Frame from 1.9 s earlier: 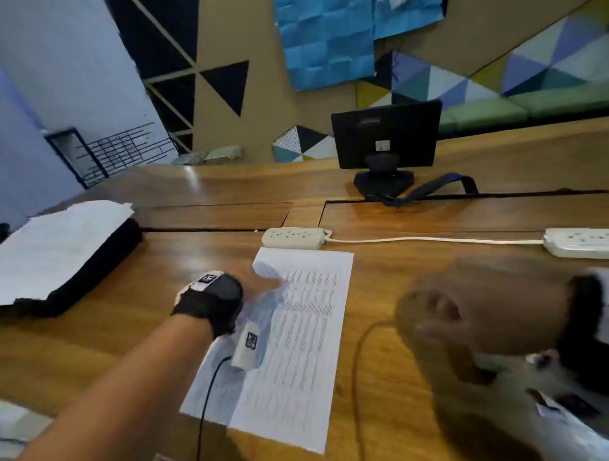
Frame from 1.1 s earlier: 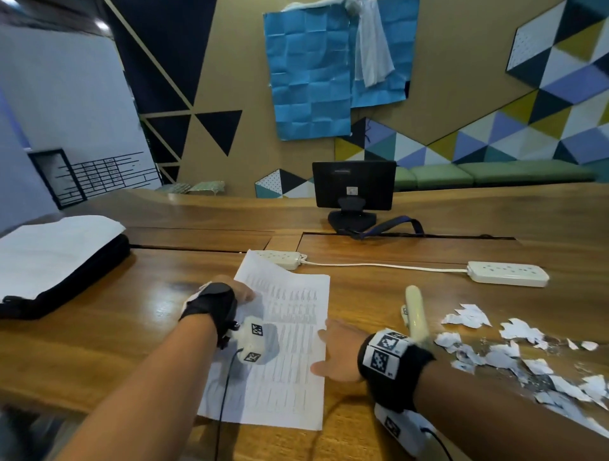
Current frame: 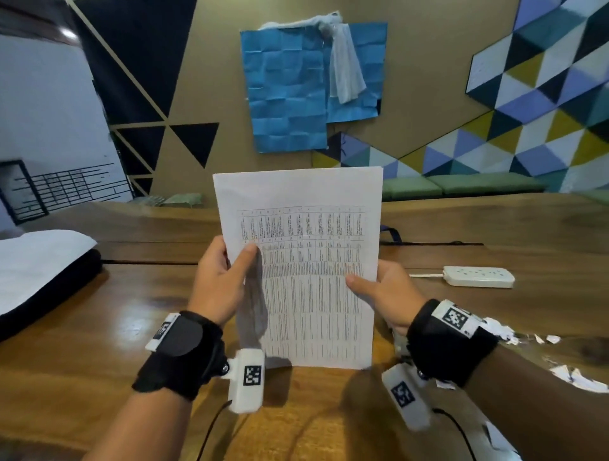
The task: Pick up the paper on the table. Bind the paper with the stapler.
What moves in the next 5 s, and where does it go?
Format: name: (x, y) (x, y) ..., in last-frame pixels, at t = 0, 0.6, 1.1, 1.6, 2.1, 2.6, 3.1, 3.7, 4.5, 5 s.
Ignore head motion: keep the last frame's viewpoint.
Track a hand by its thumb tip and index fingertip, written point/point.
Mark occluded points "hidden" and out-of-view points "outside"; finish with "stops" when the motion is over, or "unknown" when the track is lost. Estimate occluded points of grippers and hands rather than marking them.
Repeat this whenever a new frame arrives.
printed paper sheets: (303, 269) (272, 277) (272, 276) (302, 263) (320, 263) (319, 264) (335, 270) (342, 276) (280, 348) (285, 358)
beige stapler: hidden (398, 326) (389, 313) (402, 126) (326, 150) (320, 156) (307, 165) (310, 173) (387, 316) (382, 341)
left hand: (248, 243)/(249, 235) (232, 197)/(234, 195) (233, 201)/(239, 197) (264, 200)/(270, 193) (291, 201)/(295, 195) (290, 202)/(290, 208) (287, 190)/(287, 169) (292, 199)/(294, 179) (259, 266)/(250, 271) (255, 298)/(246, 300)
right hand: (348, 277)/(338, 262) (383, 329)/(402, 321) (388, 326)/(396, 313) (383, 101)/(393, 144) (298, 181)/(310, 140) (292, 188)/(299, 149) (282, 196)/(293, 160) (290, 202)/(303, 176) (371, 276)/(377, 302) (376, 310)/(372, 304)

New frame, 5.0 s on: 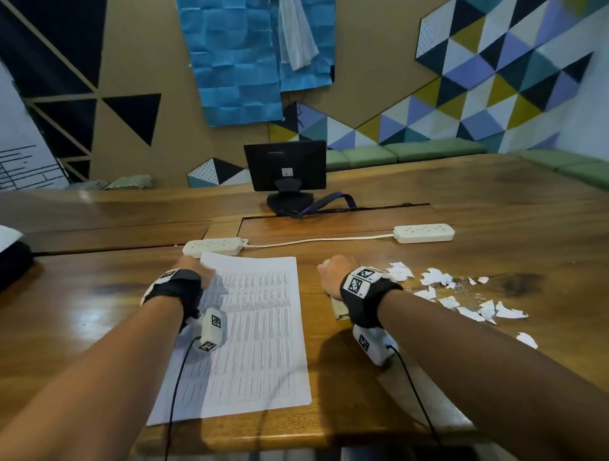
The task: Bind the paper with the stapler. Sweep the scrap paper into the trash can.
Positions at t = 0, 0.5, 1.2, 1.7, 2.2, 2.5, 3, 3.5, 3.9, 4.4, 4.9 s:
torn white paper scraps: (452, 295) (452, 295) (452, 295) (452, 295) (452, 295) (483, 333) (526, 352) (502, 334) (529, 346) (494, 327) (477, 318)
left hand: (211, 274)/(202, 277) (245, 262)/(233, 246) outside outside outside (535, 431)/(497, 369) outside outside/(568, 421) outside outside/(601, 412) (562, 393)/(538, 336)
right hand: (330, 272)/(327, 267) (383, 259)/(387, 262) outside outside outside outside outside outside outside outside outside

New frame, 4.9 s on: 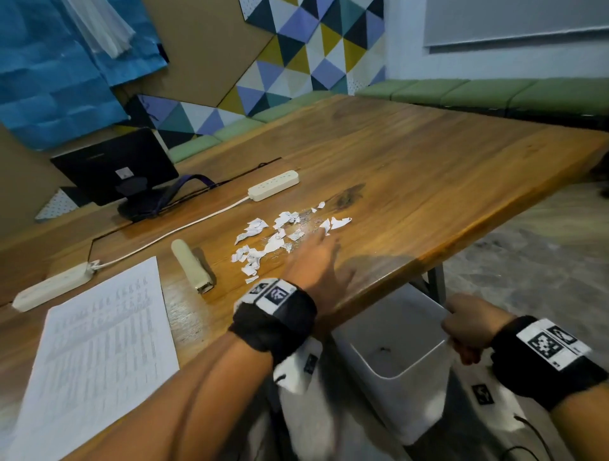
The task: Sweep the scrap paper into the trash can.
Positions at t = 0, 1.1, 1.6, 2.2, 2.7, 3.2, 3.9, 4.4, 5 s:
white plastic trash can: (395, 359) (411, 365) (400, 353) (418, 364) (401, 357) (413, 362) (417, 360) (396, 355) (396, 355)
torn white paper scraps: (281, 238) (289, 232) (292, 228) (289, 228) (290, 230) (287, 227) (288, 226) (286, 223) (302, 225)
left hand: (357, 264)/(341, 231) (409, 307)/(404, 282) (352, 261)/(331, 247) (420, 321)/(406, 295) (382, 278)/(364, 243) (423, 319)/(416, 280) (425, 325)/(414, 281) (290, 252)/(271, 237) (374, 307)/(359, 266)
right hand: (451, 323)/(446, 337) (457, 323)/(447, 339) (457, 316)/(444, 328) (462, 321)/(454, 339) (461, 320)/(450, 334) (461, 320)/(456, 338) (459, 312)/(457, 327) (452, 313)/(443, 327) (446, 313)/(439, 326)

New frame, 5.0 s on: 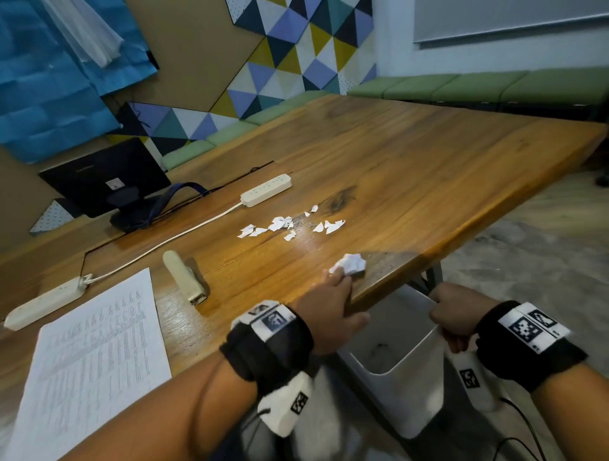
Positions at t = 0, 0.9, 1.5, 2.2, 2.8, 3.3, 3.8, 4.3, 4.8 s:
white plastic trash can: (395, 359) (404, 357) (413, 357) (399, 344) (418, 353) (403, 346) (407, 349) (396, 349) (399, 347)
torn white paper scraps: (295, 231) (290, 226) (294, 224) (302, 224) (307, 224) (296, 223) (290, 220) (294, 223) (313, 213)
left hand: (370, 313)/(353, 271) (386, 289)/(368, 254) (416, 287)/(417, 266) (347, 240)/(335, 226) (419, 305)/(418, 295) (376, 252)/(360, 233) (413, 287)/(410, 273) (290, 233)/(271, 219) (364, 277)/(359, 248)
right hand: (444, 314)/(437, 328) (457, 312)/(452, 326) (460, 309)/(457, 327) (448, 301)/(441, 315) (449, 307)/(446, 325) (449, 303)/(443, 317) (450, 303)/(447, 319) (443, 300)/(437, 314) (449, 304)/(445, 322)

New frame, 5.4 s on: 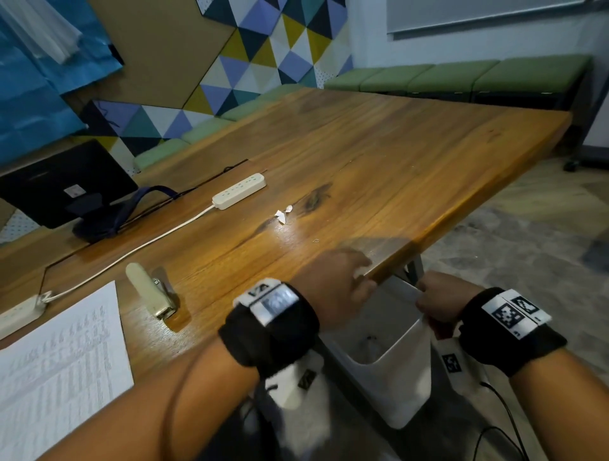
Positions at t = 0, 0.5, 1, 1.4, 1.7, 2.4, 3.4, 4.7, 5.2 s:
white plastic trash can: (383, 350) (381, 348) (394, 347) (384, 346) (381, 346) (394, 348) (387, 341) (388, 373) (395, 396)
left hand: (373, 277)/(373, 261) (311, 233)/(301, 214) (378, 308)/(371, 266) (360, 261)/(357, 241) (301, 221)/(287, 196) (376, 312)/(368, 262) (310, 244)/(300, 222) (370, 371)/(374, 356) (327, 382)/(327, 366)
right hand: (427, 300)/(423, 320) (428, 302)/(425, 318) (430, 299)/(425, 319) (430, 300)/(427, 318) (430, 300)/(425, 317) (433, 301)/(430, 321) (437, 302)/(430, 321) (431, 385)/(430, 357) (440, 423)/(443, 401)

